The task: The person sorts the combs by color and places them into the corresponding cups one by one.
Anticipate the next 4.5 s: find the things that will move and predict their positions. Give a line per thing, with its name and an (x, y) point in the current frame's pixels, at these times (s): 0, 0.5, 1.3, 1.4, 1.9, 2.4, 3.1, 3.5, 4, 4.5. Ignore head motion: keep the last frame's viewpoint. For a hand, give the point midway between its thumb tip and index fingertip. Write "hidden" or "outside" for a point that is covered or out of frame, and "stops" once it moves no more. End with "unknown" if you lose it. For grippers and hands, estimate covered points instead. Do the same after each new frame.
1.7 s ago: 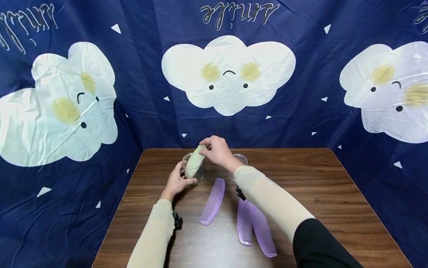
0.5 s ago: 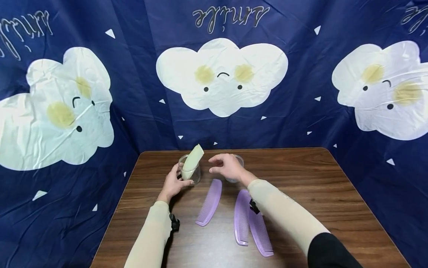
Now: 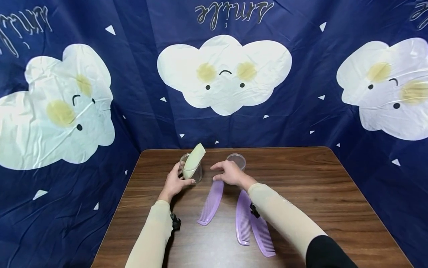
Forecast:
purple comb: (212, 203) (212, 203) (211, 204) (211, 205) (211, 207) (207, 209) (204, 212) (204, 212) (207, 208) (217, 196)
right hand: (206, 174) (206, 181) (209, 190) (209, 190) (208, 193) (208, 193) (209, 192) (211, 194) (214, 192) (220, 179)

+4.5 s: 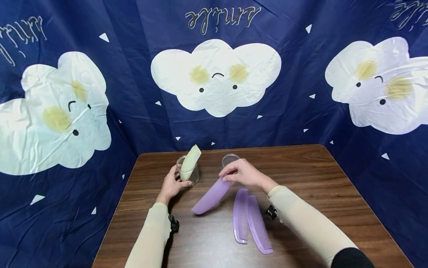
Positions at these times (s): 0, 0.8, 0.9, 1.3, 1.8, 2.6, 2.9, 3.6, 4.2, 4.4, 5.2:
purple comb: (213, 196) (227, 166) (230, 163) (240, 151) (247, 150) (240, 155) (239, 156) (238, 158) stops
right hand: (216, 179) (233, 152) (235, 149) (245, 138) (249, 138) (239, 142) (236, 143) (236, 146) (241, 149) (243, 148) (246, 168)

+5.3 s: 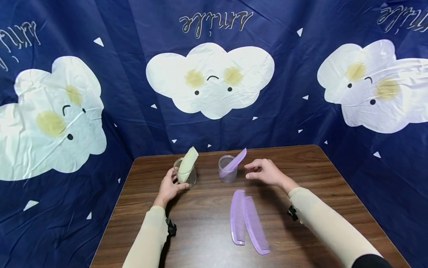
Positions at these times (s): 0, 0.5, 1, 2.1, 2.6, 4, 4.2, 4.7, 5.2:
purple comb: (237, 217) (237, 217) (237, 217) (238, 216) (238, 213) (241, 202) (241, 196) (241, 183) (240, 168)
right hand: (240, 173) (235, 184) (232, 191) (231, 197) (234, 194) (240, 181) (240, 177) (244, 166) (246, 153)

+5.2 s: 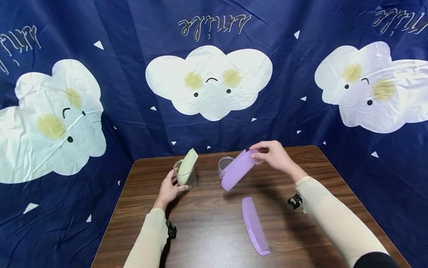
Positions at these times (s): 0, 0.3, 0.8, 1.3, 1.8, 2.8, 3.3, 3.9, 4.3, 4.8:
purple comb: (239, 169) (240, 159) (240, 154) (235, 158) stops
right hand: (245, 154) (248, 147) (247, 143) (238, 147) (234, 150) (234, 152) (236, 151) (240, 162) (241, 168) (242, 179)

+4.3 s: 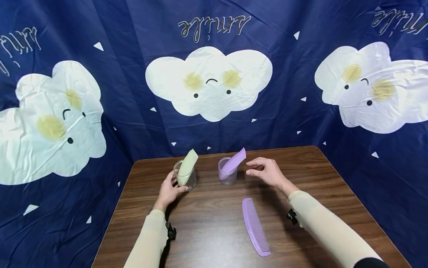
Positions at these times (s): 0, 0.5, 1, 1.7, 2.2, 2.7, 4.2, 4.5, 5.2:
right hand: (241, 169) (242, 180) (240, 188) (239, 197) (238, 203) (239, 205) (243, 209) (243, 211) (244, 204)

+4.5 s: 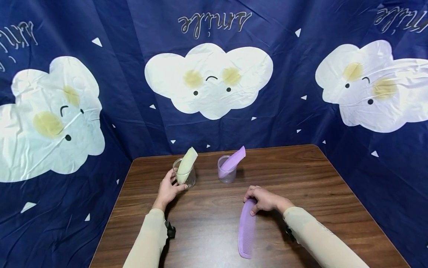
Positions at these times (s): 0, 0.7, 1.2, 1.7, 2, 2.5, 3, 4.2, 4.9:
purple comb: (246, 229) (245, 225) (244, 218) (242, 213) (242, 206) (242, 196) (242, 184) (240, 160) (238, 156)
right hand: (243, 209) (244, 203) (245, 197) (244, 193) (244, 189) (246, 180) (248, 171) (251, 150) (244, 147)

